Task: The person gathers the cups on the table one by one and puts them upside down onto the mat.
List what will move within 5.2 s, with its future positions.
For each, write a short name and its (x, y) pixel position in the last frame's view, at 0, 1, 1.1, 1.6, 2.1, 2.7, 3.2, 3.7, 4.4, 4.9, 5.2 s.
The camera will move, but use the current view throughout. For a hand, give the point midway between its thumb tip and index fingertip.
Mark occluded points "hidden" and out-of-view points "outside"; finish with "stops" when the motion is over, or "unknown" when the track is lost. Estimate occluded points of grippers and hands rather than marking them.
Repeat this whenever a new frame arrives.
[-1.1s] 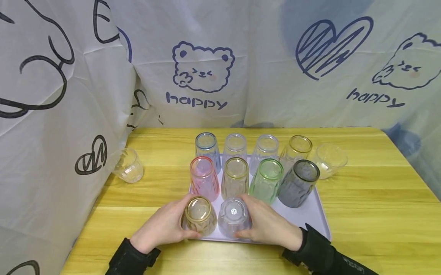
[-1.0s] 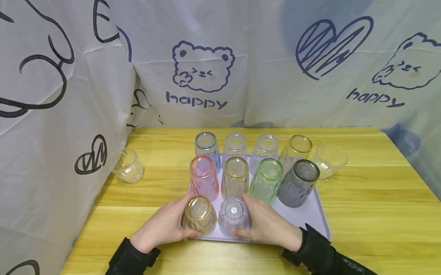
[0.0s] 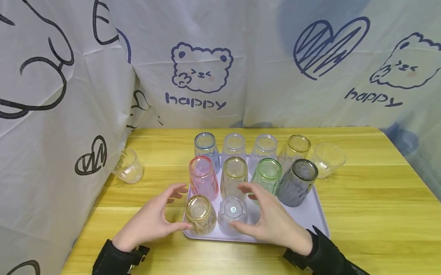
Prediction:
clear glass cup: (127, 166) (127, 166) (127, 166) (126, 166) (133, 166) (143, 164) (144, 164) (146, 155) (165, 142) (198, 148) (214, 151)
left hand: (189, 201) (120, 171) (119, 169) (123, 161) (131, 159) (143, 152) (147, 151) (149, 145) (166, 133) (188, 139) (200, 142)
right hand: (232, 201) (192, 193) (190, 191) (189, 187) (188, 187) (188, 185) (188, 184) (195, 180) (230, 159) (244, 152) (246, 149)

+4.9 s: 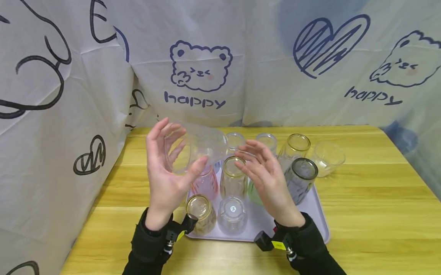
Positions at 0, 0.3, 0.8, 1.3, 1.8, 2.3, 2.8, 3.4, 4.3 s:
clear glass cup: (198, 148) (214, 151) (229, 156) (244, 163) (249, 164) (255, 159) (273, 161) (290, 184) (275, 216)
left hand: (188, 138) (200, 142) (214, 148) (229, 154) (231, 154) (231, 154) (241, 175) (231, 210) (225, 222)
right hand: (244, 152) (245, 149) (248, 145) (246, 149) (251, 149) (257, 149) (271, 153) (278, 178) (261, 209)

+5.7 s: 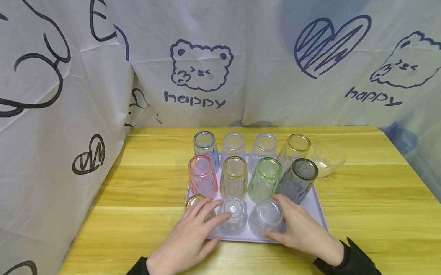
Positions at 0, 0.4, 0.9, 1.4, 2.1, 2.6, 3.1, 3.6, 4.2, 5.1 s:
wide clear glass cup: (327, 159) (327, 159) (327, 159) (327, 159) (327, 159) (327, 159) (327, 159) (328, 159) (328, 159) (348, 148)
left hand: (224, 221) (224, 221) (224, 222) (225, 222) (226, 198) (271, 173) (295, 158) (303, 164) (299, 171) (296, 160)
right hand: (263, 211) (263, 210) (263, 210) (264, 211) (309, 189) (346, 154) (331, 150) (322, 149) (318, 152) (342, 142)

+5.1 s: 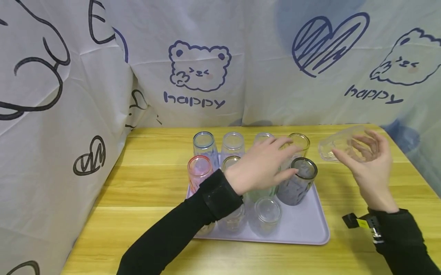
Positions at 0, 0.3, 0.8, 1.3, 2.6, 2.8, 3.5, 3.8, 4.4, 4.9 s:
wide clear glass cup: (347, 147) (351, 147) (326, 165) (314, 171) (306, 180) (306, 181) (305, 188) (309, 192) (315, 209) (310, 216)
left hand: (295, 159) (298, 157) (310, 168) (310, 177) (302, 175) (304, 176) (303, 178) (291, 178) (245, 197) (225, 206)
right hand: (341, 141) (348, 141) (326, 160) (311, 164) (309, 181) (302, 181) (299, 184) (300, 189) (305, 206) (300, 211)

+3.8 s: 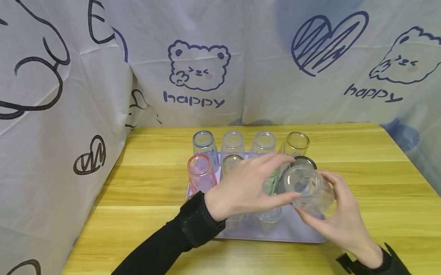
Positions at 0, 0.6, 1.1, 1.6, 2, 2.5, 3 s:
wide clear glass cup: (309, 191) (315, 207) (309, 214) (304, 215) stops
left hand: (291, 177) (245, 196) (224, 205) (215, 206) (212, 206) (202, 203) (200, 208)
right hand: (300, 188) (305, 204) (299, 210) (295, 211) (293, 212) (295, 215) (297, 215)

